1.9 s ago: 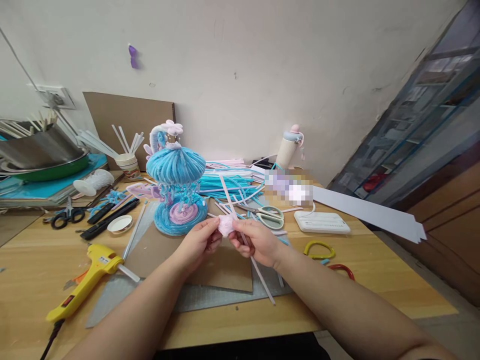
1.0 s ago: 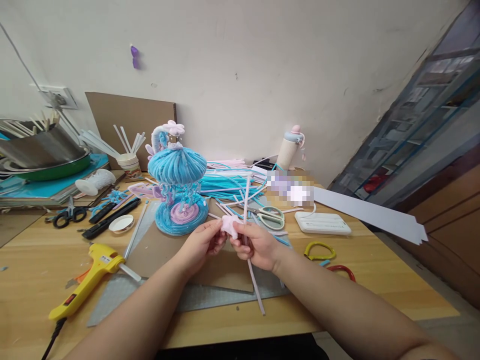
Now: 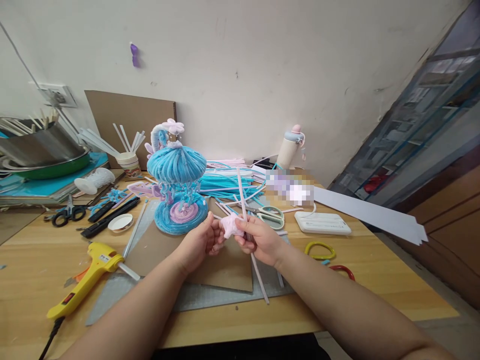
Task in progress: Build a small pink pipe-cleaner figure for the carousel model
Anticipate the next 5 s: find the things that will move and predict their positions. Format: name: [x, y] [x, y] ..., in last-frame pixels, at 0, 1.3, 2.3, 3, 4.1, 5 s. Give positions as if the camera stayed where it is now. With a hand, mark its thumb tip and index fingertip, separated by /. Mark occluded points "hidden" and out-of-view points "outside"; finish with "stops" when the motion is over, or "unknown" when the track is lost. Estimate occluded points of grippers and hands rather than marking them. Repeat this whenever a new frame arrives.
small pink pipe-cleaner figure: [231, 226] [224, 221] [221, 229] [220, 229] [218, 227] [208, 224]
long pale pink pipe cleaner: [247, 235] [248, 235] [264, 214] [265, 230] [271, 239] [259, 243]
left hand: [219, 217]/[226, 234] [224, 227]/[227, 221] [223, 231]/[221, 223] [227, 234]/[226, 227] [227, 229]/[225, 228] [213, 215]/[209, 218]
right hand: [234, 221]/[235, 229] [238, 216]/[236, 220] [255, 204]/[247, 200] [248, 219]/[235, 214] [232, 232]/[226, 230] [221, 288]/[216, 292]

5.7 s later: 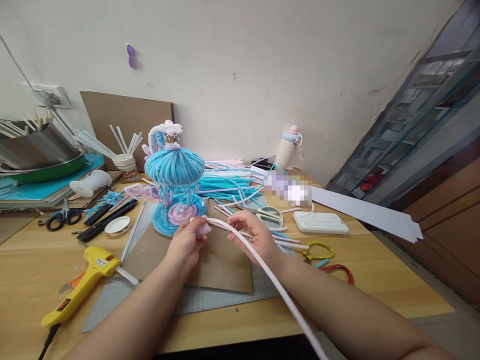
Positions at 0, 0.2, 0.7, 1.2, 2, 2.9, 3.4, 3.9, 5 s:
small pink pipe-cleaner figure: [203, 227] [215, 235] [218, 233] [217, 233] [218, 233] [217, 233] [218, 235] [222, 238] [220, 233]
long pale pink pipe cleaner: [266, 270] [296, 268] [281, 293] [275, 298] [277, 300] [279, 294] [231, 203] [230, 206] [267, 239]
left hand: [209, 218]/[206, 219] [222, 226]/[220, 228] [228, 231]/[225, 232] [229, 234]/[226, 235] [227, 236]/[222, 229] [224, 238]/[221, 229] [225, 239]/[224, 231] [225, 244]/[231, 239] [230, 237]/[228, 234]
right hand: [230, 237]/[229, 222] [230, 233]/[226, 226] [234, 237]/[225, 236] [232, 236]/[227, 236] [230, 238]/[227, 238] [231, 237]/[228, 239] [226, 237]/[231, 237] [230, 238]/[234, 235] [232, 238]/[229, 233]

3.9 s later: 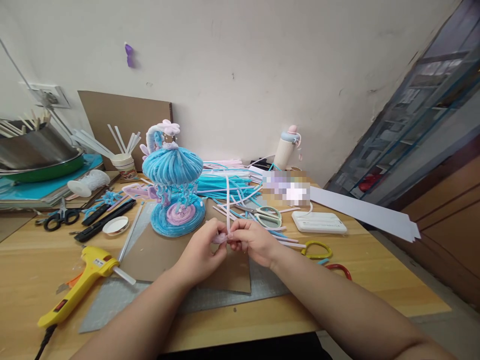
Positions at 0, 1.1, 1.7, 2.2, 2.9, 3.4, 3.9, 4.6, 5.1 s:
small pink pipe-cleaner figure: [220, 238] [217, 233] [222, 235] [219, 231] [223, 232] [220, 230] [221, 233] [217, 231] [222, 256]
long pale pink pipe cleaner: [228, 206] [264, 239] [267, 241] [266, 240] [271, 239] [270, 240] [271, 241] [269, 240] hidden
left hand: [223, 244]/[228, 239] [227, 238]/[226, 234] [231, 243]/[225, 237] [225, 232]/[223, 228] [221, 223]/[219, 226] [217, 221]/[215, 224] [218, 222]/[217, 225] [216, 220]/[214, 222] [229, 241]/[230, 245]
right hand: [227, 238]/[232, 235] [230, 238]/[226, 233] [233, 237]/[231, 243] [231, 230]/[231, 234] [237, 232]/[231, 233] [227, 230]/[230, 232] [223, 237]/[227, 239] [227, 234]/[230, 237] [232, 265]/[233, 266]

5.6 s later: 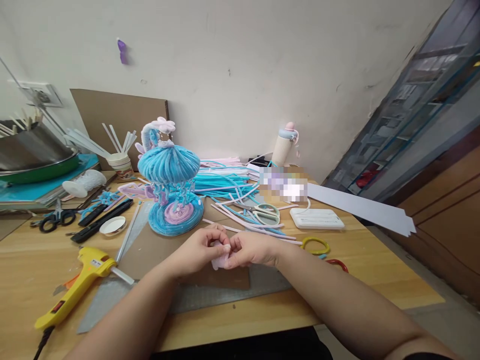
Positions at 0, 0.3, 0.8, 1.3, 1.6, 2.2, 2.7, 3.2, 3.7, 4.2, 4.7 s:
small pink pipe-cleaner figure: [220, 260] [218, 246] [219, 236] [222, 238] [221, 236] [221, 223] [220, 229] stops
long pale pink pipe cleaner: hidden hidden [265, 227] [264, 227] [267, 229] [267, 230] [267, 232] [266, 233] [265, 233] [270, 253] [270, 252]
left hand: [230, 248]/[228, 252] [225, 234]/[221, 239] [218, 227]/[215, 228] [222, 230]/[220, 235] [220, 228]/[216, 232] [215, 223]/[212, 222] [218, 221]/[220, 224] [216, 222]/[218, 229] [219, 223]/[219, 231] [217, 221]/[217, 227] [218, 221]/[218, 226]
right hand: [224, 267]/[228, 262] [226, 246]/[229, 248] [230, 229]/[227, 232] [232, 226]/[229, 230] [230, 226]/[226, 229] [230, 221]/[229, 220] [231, 228]/[226, 230] [224, 230]/[223, 231] [224, 226]/[225, 230] [226, 224]/[228, 227] [226, 224]/[231, 228]

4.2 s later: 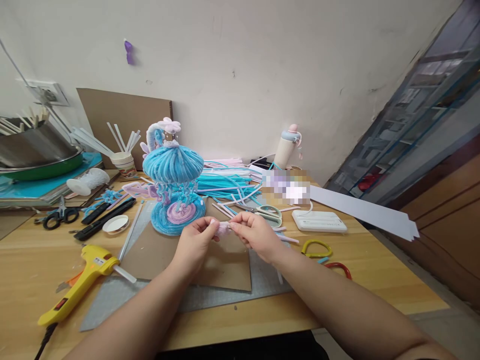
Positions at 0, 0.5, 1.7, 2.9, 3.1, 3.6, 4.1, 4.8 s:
small pink pipe-cleaner figure: [222, 229] [224, 229] [230, 278] [225, 255] [223, 249] [223, 236] [222, 230] [223, 232]
long pale pink pipe cleaner: [273, 255] [273, 254] [273, 276] hidden hidden [274, 235] stops
left hand: [221, 222]/[220, 228] [221, 222]/[221, 226] [237, 277]/[238, 281] [232, 251]/[229, 257] [230, 239]/[225, 247] [219, 227]/[223, 227] [217, 222]/[221, 220] [228, 229]/[227, 230]
right hand: [230, 224]/[231, 228] [230, 225]/[234, 229] [240, 287]/[241, 286] [232, 262]/[237, 260] [235, 246]/[236, 251] [234, 230]/[235, 236] [233, 231]/[226, 231] [234, 230]/[231, 230]

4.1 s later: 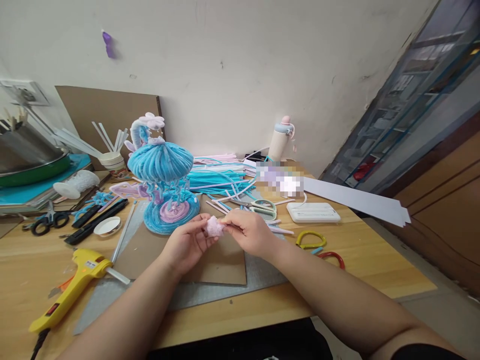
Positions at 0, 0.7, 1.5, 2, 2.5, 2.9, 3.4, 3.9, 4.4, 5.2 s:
small pink pipe-cleaner figure: [215, 227] [215, 229] [223, 247] [222, 251] [227, 261] [220, 250] [214, 242] [217, 237] [213, 232] [222, 232]
long pale pink pipe cleaner: [268, 230] [267, 230] [275, 253] [258, 260] [265, 262] [260, 258] [264, 244] [269, 230] [268, 230] [264, 232]
left hand: [209, 220]/[213, 218] [220, 226]/[220, 227] [225, 242]/[225, 248] [230, 250]/[230, 254] [231, 259]/[223, 247] [226, 252]/[225, 245] [222, 234]/[212, 227] [218, 224]/[221, 224] [221, 228]/[227, 229] [215, 225]/[216, 231]
right hand: [225, 228]/[218, 228] [227, 227]/[224, 227] [230, 256]/[233, 257] [231, 257]/[232, 256] [234, 267]/[238, 272] [228, 261]/[230, 259] [223, 242]/[228, 246] [227, 228]/[227, 232] [228, 232]/[224, 236] [226, 220]/[226, 220]

